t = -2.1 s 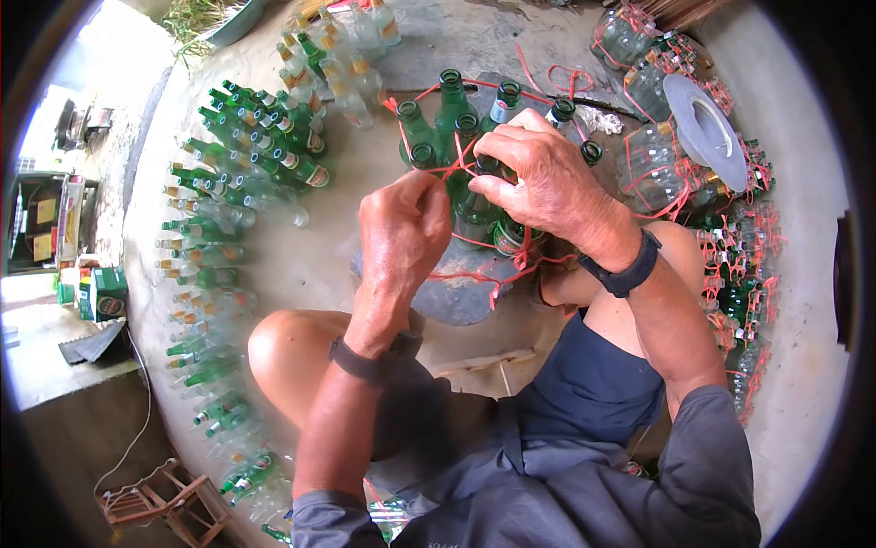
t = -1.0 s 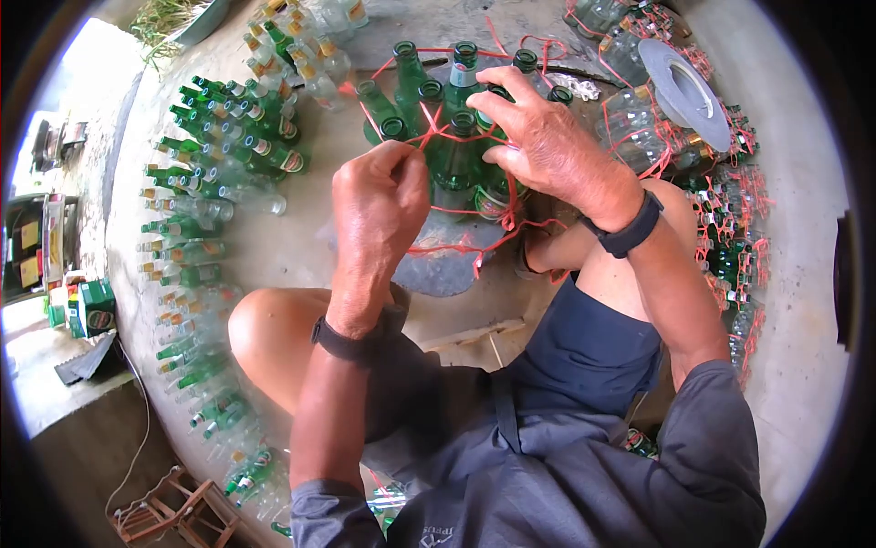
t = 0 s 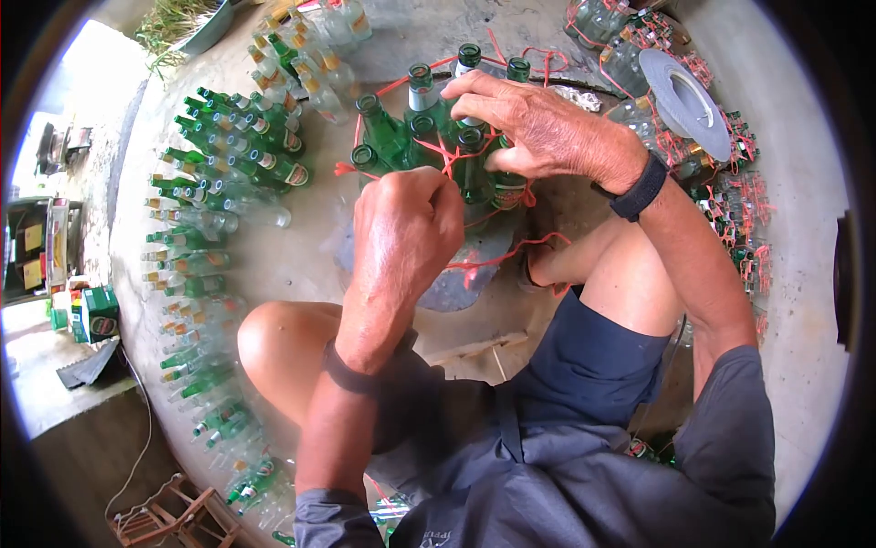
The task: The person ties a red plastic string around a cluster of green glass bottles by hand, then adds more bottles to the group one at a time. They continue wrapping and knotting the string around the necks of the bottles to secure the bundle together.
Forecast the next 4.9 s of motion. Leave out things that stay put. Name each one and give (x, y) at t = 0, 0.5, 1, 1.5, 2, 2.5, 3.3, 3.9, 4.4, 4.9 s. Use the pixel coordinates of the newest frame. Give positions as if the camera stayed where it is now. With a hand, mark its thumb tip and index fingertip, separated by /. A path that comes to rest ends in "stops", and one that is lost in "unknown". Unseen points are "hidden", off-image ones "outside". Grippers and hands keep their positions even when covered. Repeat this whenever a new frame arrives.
bundle of green glass bottles: (445, 140) (449, 140) (450, 137) (446, 149) (439, 152) (427, 161) (378, 180) (383, 175) (369, 175) (369, 175)
red plastic string: (449, 159) (441, 154) (437, 161) (436, 163) (438, 163) (413, 178) (393, 179) (391, 173) stops
left hand: (442, 188)/(441, 201) (410, 153)/(407, 162) (399, 151)/(396, 157) (385, 179)/(386, 178) (387, 192)/(389, 187) (377, 193)/(378, 190) (386, 173)/(392, 177) (389, 164)/(400, 190) (390, 162)/(400, 198) (386, 161)/(401, 188)
right hand: (496, 144)/(471, 122) (471, 164)/(454, 134) (476, 166)/(457, 134) (474, 167)/(458, 135) (476, 165)/(469, 136) (477, 164)/(466, 131) (415, 139)/(395, 129) (407, 155)/(396, 165) (395, 159)/(397, 155) (399, 151)/(408, 135)

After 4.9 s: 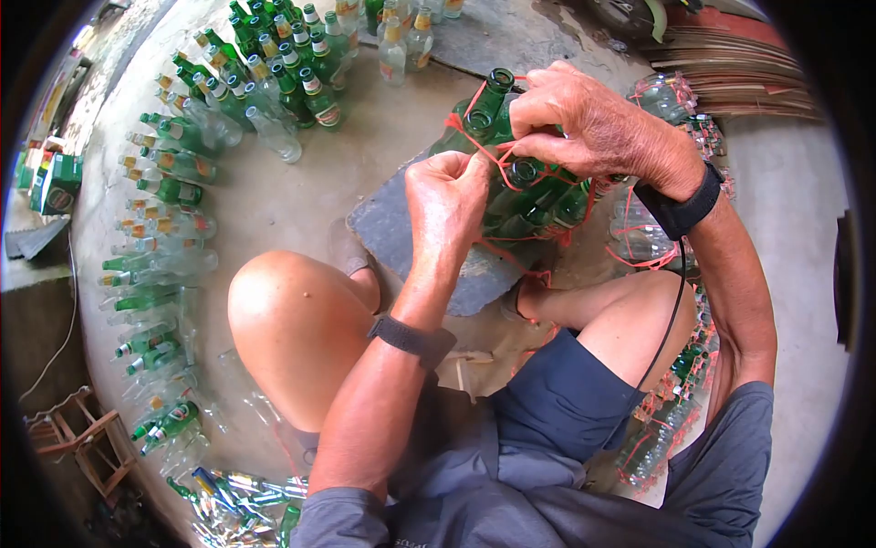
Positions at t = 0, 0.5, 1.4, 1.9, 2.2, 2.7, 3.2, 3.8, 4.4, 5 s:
bundle of green glass bottles: (520, 167) (520, 167) (520, 167) (520, 167) (520, 167) (520, 167) (520, 167) (535, 164) (538, 161) (531, 155)
red plastic string: (500, 160) (511, 156) (510, 152) (505, 152) (505, 155) (490, 160) (489, 164) (489, 162) (491, 161) (537, 192)
left hand: (494, 149)/(490, 181) (490, 157)/(490, 182) (489, 157)/(494, 173) (482, 161)/(482, 167) (473, 170)/(469, 174) (456, 181)/(457, 190) (451, 181)/(451, 193) (448, 187)/(446, 194) (451, 185)/(449, 193) (511, 228)/(506, 233)
right hand: (528, 150)/(542, 140) (553, 127)/(568, 121) (537, 103)/(542, 109) (540, 112)/(538, 119) (549, 124)/(543, 126) (568, 112)/(553, 100) (517, 181)/(519, 158) (567, 196)/(585, 148) (556, 188)/(577, 144) (590, 174)/(592, 142)

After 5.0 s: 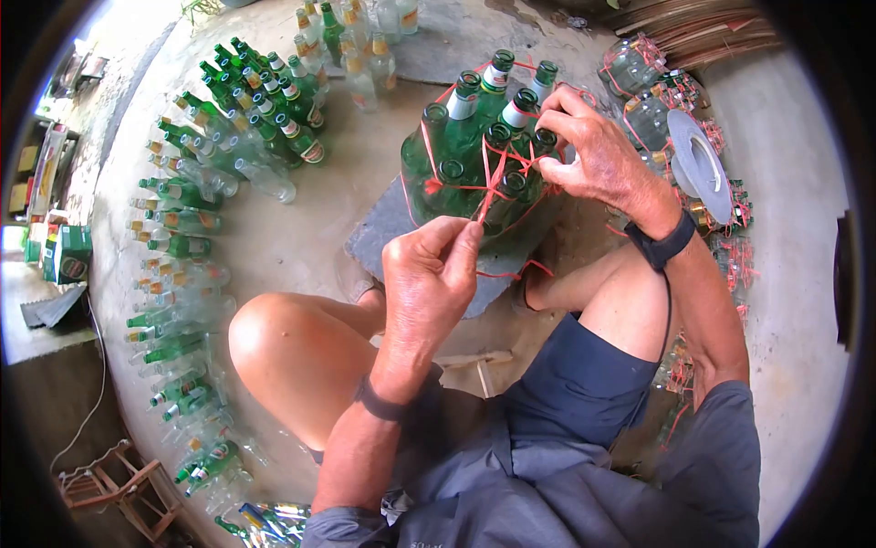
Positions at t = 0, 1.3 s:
red plastic string: (491, 188) (474, 182)
left hand: (473, 226)/(471, 232) (446, 218)/(438, 223)
right hand: (548, 157)/(544, 125) (511, 195)/(519, 165)

